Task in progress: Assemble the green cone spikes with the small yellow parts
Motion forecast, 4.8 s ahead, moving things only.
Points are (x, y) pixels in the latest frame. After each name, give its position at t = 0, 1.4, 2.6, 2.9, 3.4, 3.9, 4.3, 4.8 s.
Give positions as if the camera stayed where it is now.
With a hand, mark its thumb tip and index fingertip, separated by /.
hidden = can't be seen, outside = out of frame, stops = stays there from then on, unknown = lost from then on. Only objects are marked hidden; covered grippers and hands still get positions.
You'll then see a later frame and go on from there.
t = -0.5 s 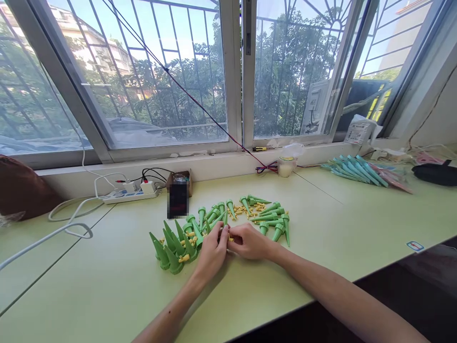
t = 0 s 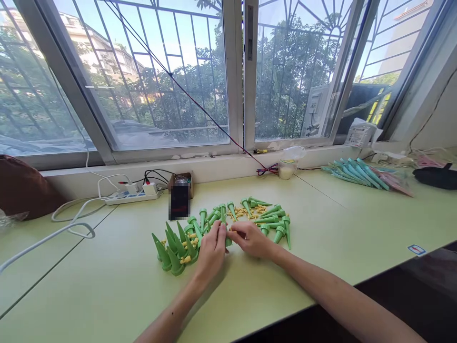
green cone spike: (226, 232) (230, 220) (232, 232) (231, 235) (231, 235) (231, 235) (231, 235) (229, 231)
small yellow valve knob: hidden hidden (257, 244) (257, 244) (253, 241) (246, 237) (240, 233) (233, 228)
left hand: (228, 224)/(229, 233) (233, 230)/(231, 224) (233, 233)/(229, 235) (251, 258)/(247, 272) (250, 257)/(245, 272) (241, 243)/(241, 254) (233, 237)/(232, 217) (232, 236)/(235, 232)
right hand: (228, 232)/(240, 242) (233, 225)/(242, 235) (244, 209)/(245, 218) (245, 218)/(248, 224) (257, 242)/(255, 239) (247, 228)/(242, 230) (238, 227)/(235, 233) (237, 226)/(233, 230)

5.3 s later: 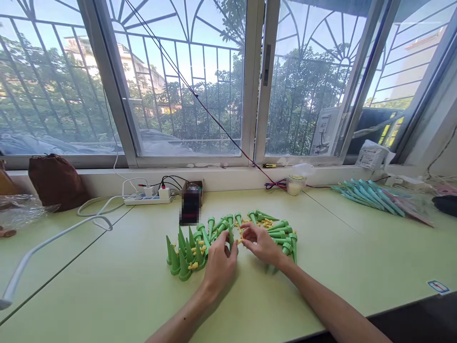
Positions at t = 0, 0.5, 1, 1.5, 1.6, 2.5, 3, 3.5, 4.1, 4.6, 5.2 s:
right hand: (242, 242)/(239, 231) (244, 241)/(238, 241) (246, 236)/(242, 239) (244, 233)/(240, 234) (244, 233)/(240, 232) (240, 234)/(242, 243) (239, 236)/(241, 245) (239, 238)/(238, 243) (238, 235)/(243, 248) (238, 238)/(239, 243) (239, 236)/(241, 245)

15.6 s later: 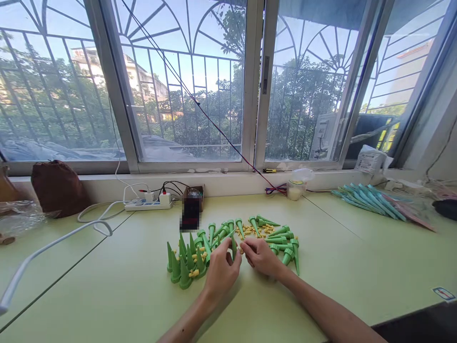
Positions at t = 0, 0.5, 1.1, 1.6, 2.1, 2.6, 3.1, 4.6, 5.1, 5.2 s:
right hand: (239, 243)/(249, 257) (239, 242)/(249, 257) (239, 243)/(248, 258) (240, 242)/(248, 257) (240, 243)/(247, 257) (239, 245)/(241, 252) (240, 245)/(247, 255) (239, 245)/(243, 254) (240, 241)/(247, 257) (239, 243)/(244, 254)

